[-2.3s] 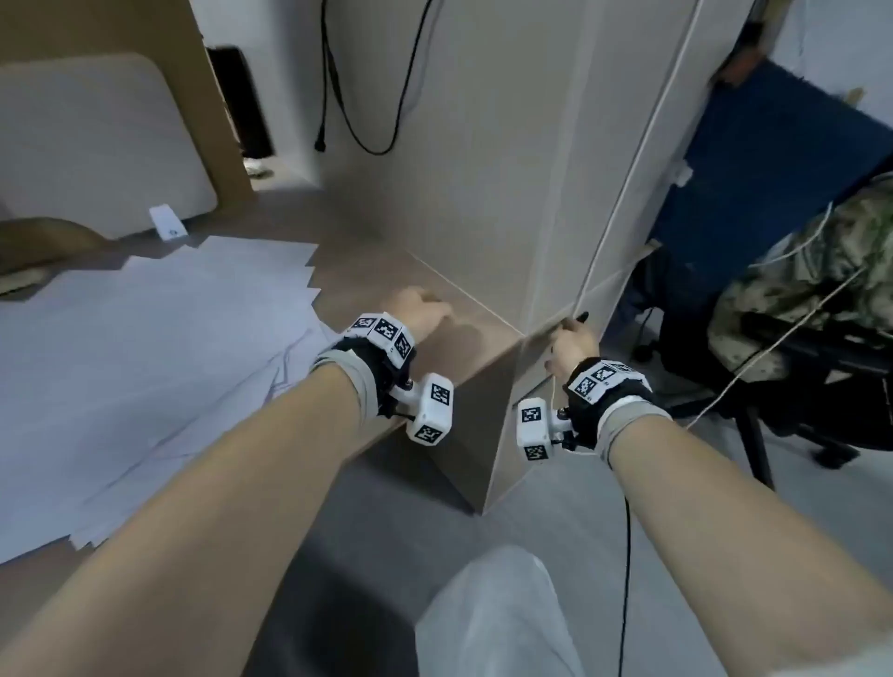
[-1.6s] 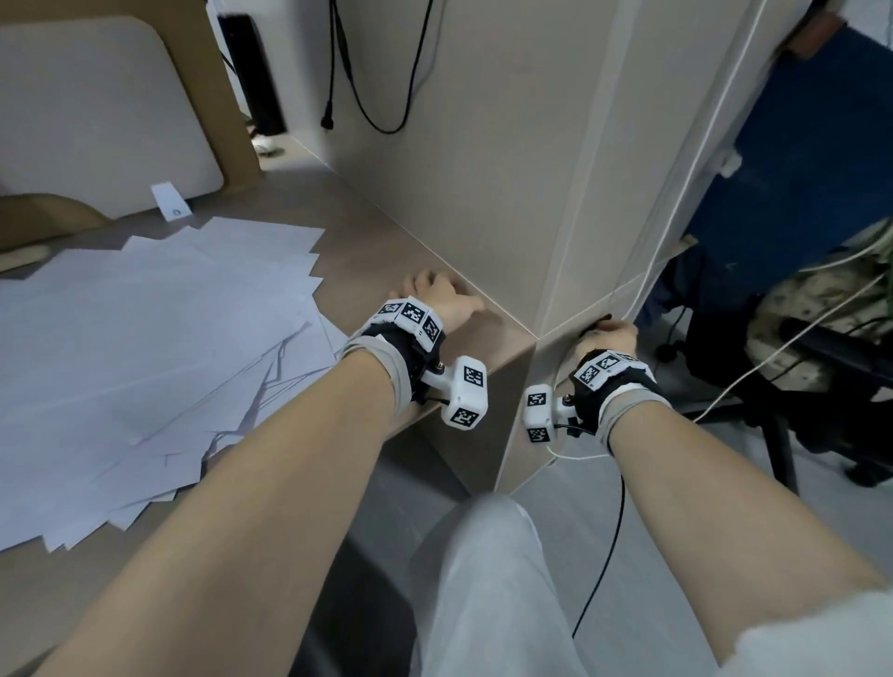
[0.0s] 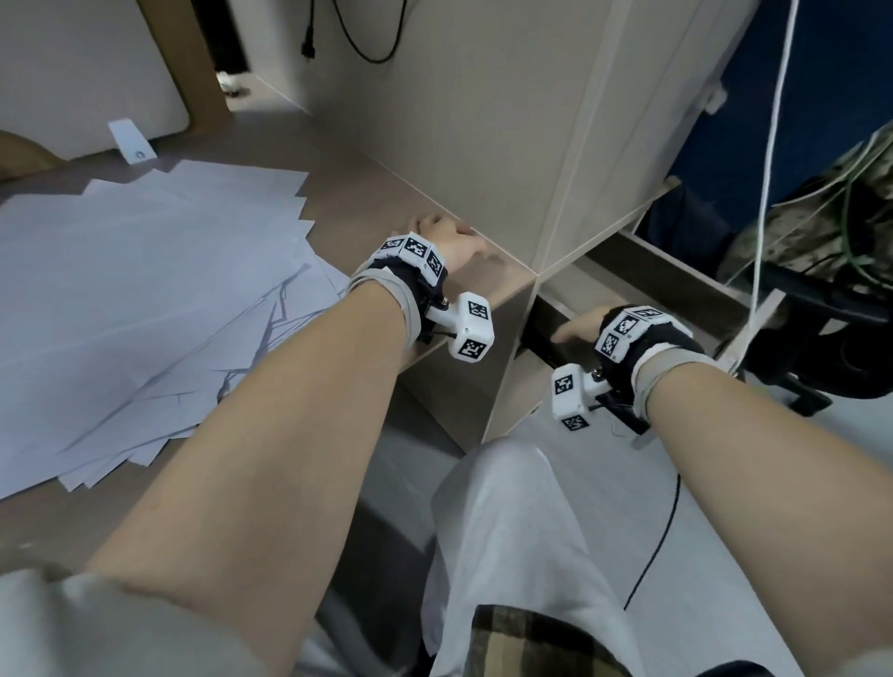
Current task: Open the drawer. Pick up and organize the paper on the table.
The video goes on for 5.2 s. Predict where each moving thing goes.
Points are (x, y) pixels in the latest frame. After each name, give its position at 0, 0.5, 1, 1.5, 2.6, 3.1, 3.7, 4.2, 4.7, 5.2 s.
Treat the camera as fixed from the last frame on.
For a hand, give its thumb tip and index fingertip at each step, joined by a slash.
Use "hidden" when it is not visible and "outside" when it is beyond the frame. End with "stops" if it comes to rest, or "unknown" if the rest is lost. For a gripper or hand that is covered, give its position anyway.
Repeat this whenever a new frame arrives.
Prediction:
wooden drawer: (653, 310) (662, 312) (518, 294) (518, 294) (518, 294) (518, 294) (518, 294) (518, 294) hidden hidden
stack of white paper sheets: (154, 300) (154, 300) (154, 300) (191, 254) (99, 148) (86, 91) (132, 163) (147, 181) (80, 119) (15, 68)
left hand: (490, 254)/(470, 237) (486, 244)/(473, 240) (334, 202)/(331, 198) (102, 256)/(81, 269) outside outside (17, 166)/(14, 193) (56, 206)/(53, 234) outside outside
right hand: (555, 337)/(567, 337) (564, 327)/(583, 325) (384, 242)/(391, 249) (200, 215)/(233, 222) (157, 172)/(185, 164) (146, 127)/(176, 122) (173, 166)/(186, 148) (184, 194)/(206, 178) (161, 158)/(185, 150) (57, 98)/(129, 62)

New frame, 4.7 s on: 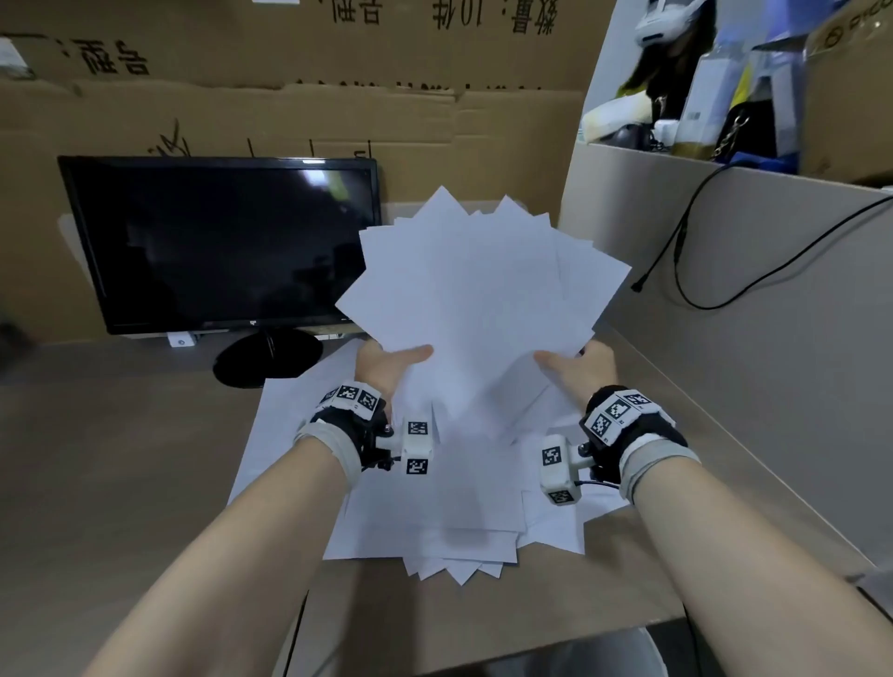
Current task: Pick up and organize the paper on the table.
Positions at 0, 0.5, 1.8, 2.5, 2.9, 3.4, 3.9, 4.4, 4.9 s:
stack of white paper sheets: (481, 310) (473, 285) (469, 286) (447, 275) (365, 301) (348, 314) (364, 316) (381, 321) (419, 436)
left hand: (433, 349)/(418, 350) (435, 321)/(417, 307) (415, 294)/(408, 287) (396, 301)/(390, 294) (328, 343)/(318, 330) (299, 352)/(290, 333) (319, 350)/(310, 333) (346, 369)/(352, 365) (352, 447)/(341, 456)
right hand: (536, 353)/(550, 350) (515, 319)/(552, 300) (525, 311)/(532, 306) (489, 306)/(492, 300) (414, 337)/(425, 327) (397, 325)/(424, 310) (410, 313)/(423, 309) (439, 348)/(431, 345) (480, 413)/(493, 418)

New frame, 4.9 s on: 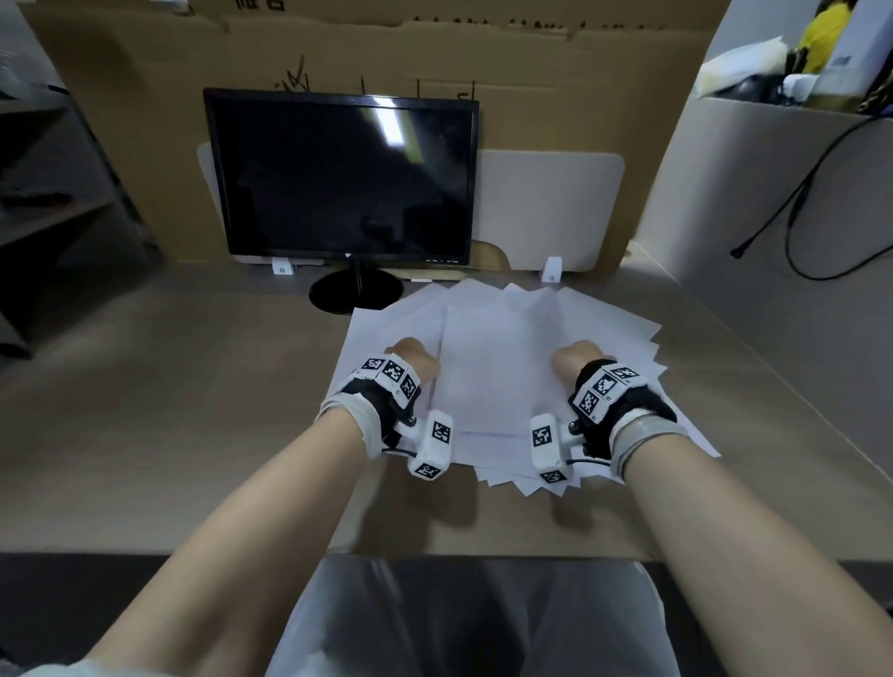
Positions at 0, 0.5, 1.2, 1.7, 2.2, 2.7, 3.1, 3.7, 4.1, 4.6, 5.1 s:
stack of white paper sheets: (497, 366) (494, 364) (544, 350) (550, 338) (534, 310) (515, 246) (536, 244) (511, 242) (505, 237) (502, 249) (492, 220)
left hand: (432, 371)/(423, 376) (432, 359)/(418, 364) (464, 336)/(438, 334) (481, 335)/(468, 337) (473, 336)/(476, 334) (470, 305)/(457, 290) (477, 321)/(467, 303) (449, 283)/(435, 285) (436, 240)/(417, 236) (450, 264)/(434, 241) (444, 221)/(428, 215)
right hand: (554, 357)/(565, 367) (533, 373)/(554, 381) (609, 362)/(617, 370) (601, 355)/(616, 366) (579, 334)/(591, 360) (584, 284)/(586, 323) (576, 313)/(587, 299) (572, 319)/(580, 300) (568, 304)/(579, 287) (581, 269)/(582, 263) (564, 231)/(567, 232)

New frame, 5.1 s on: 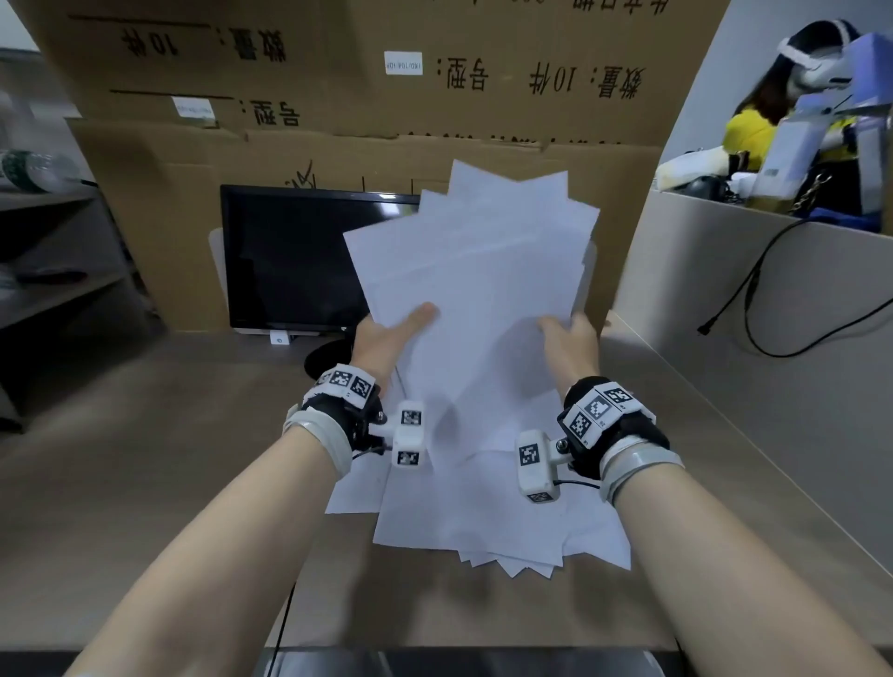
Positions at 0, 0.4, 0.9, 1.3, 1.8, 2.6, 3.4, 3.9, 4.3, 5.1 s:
stack of white paper sheets: (477, 307) (485, 308) (486, 334) (487, 334) (486, 334) (485, 335) (486, 318) (483, 343) (485, 334) (488, 379)
left hand: (434, 309)/(419, 303) (442, 313)/(427, 304) (442, 332)/(431, 317) (442, 337)/(431, 317) (438, 320)/(427, 309) (435, 304)/(425, 306) (451, 283)/(439, 281) (449, 324)/(439, 323) (435, 348)/(436, 343) (408, 403)/(419, 395)
right hand: (542, 317)/(545, 317) (563, 311)/(570, 304) (560, 323)/(562, 320) (558, 335)/(564, 327) (553, 334)/(570, 319) (531, 344)/(549, 343) (536, 301)/(545, 293) (511, 343)/(541, 328) (514, 350)/(520, 356) (531, 385)/(526, 381)

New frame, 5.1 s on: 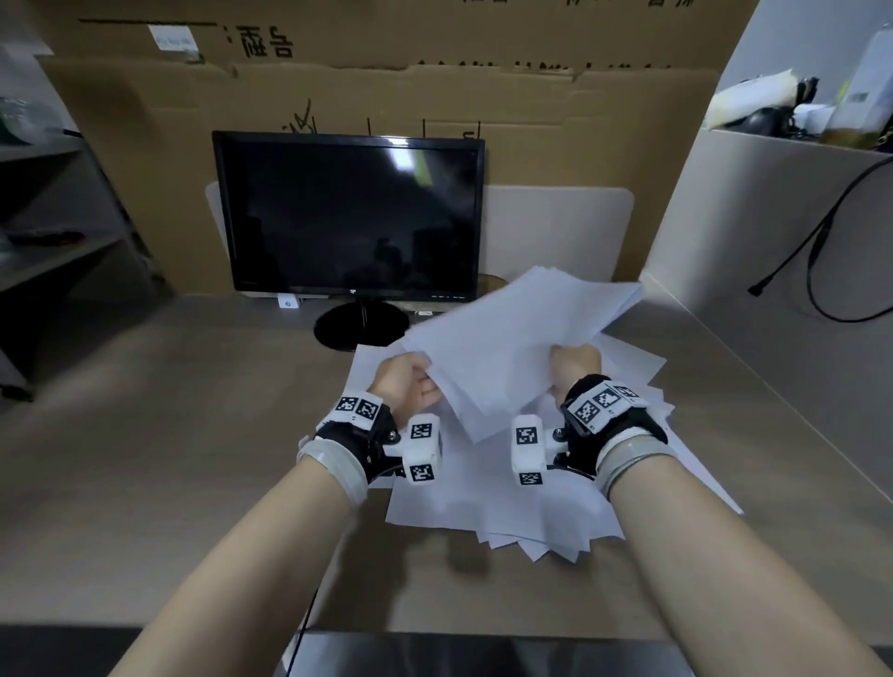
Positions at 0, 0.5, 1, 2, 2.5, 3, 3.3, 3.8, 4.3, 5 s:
stack of white paper sheets: (509, 346) (482, 348) (501, 379) (480, 345) (475, 344) (497, 360) (534, 371) (559, 408) (520, 377) (573, 420)
left hand: (423, 372)/(434, 364) (448, 352)/(449, 359) (471, 411)/(478, 402) (435, 369)/(428, 359) (451, 340)/(423, 350) (443, 376)/(435, 371) (477, 382)/(479, 385) (517, 430)/(506, 436) (468, 398)/(470, 399) (526, 447)/(504, 437)
right hand: (557, 353)/(551, 349) (535, 332)/(553, 364) (535, 407)/(542, 406) (528, 355)/(537, 353) (510, 342)/(531, 352) (537, 370)/(550, 371) (588, 388)/(605, 387) (618, 453)/(627, 449) (560, 411)/(573, 407) (644, 446)/(644, 444)

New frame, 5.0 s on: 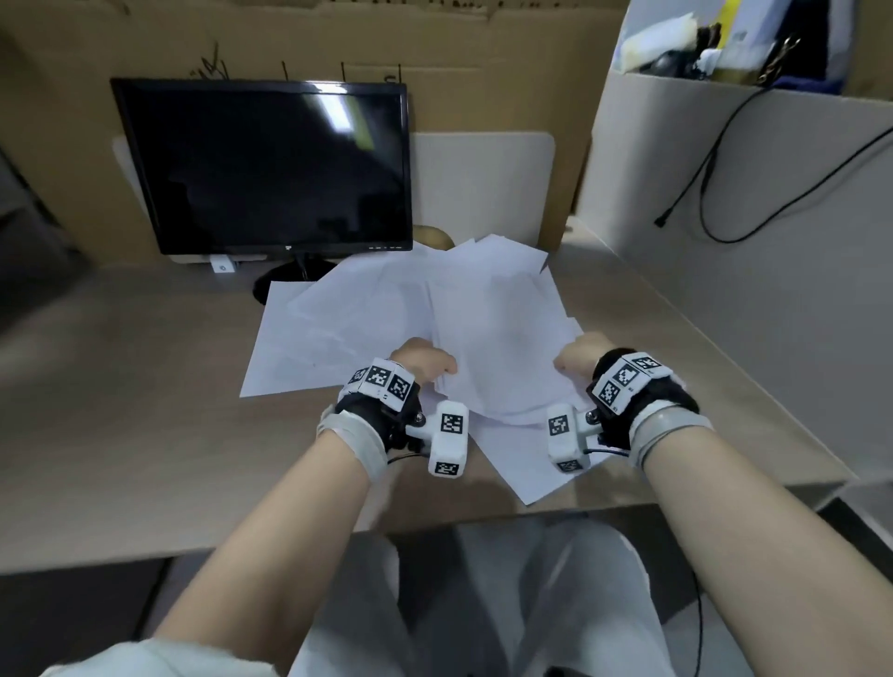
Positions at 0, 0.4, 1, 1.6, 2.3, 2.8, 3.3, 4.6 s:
stack of white paper sheets: (502, 346) (516, 352) (504, 330) (493, 322) (510, 331) (504, 369) (486, 374) (489, 336)
left hand: (460, 373)/(443, 369) (459, 368)/(452, 368) (437, 343)/(444, 343) (465, 333)/(454, 334) (475, 341)/(468, 314) (465, 369)/(439, 377) (451, 368)/(416, 372) (439, 369)/(438, 342)

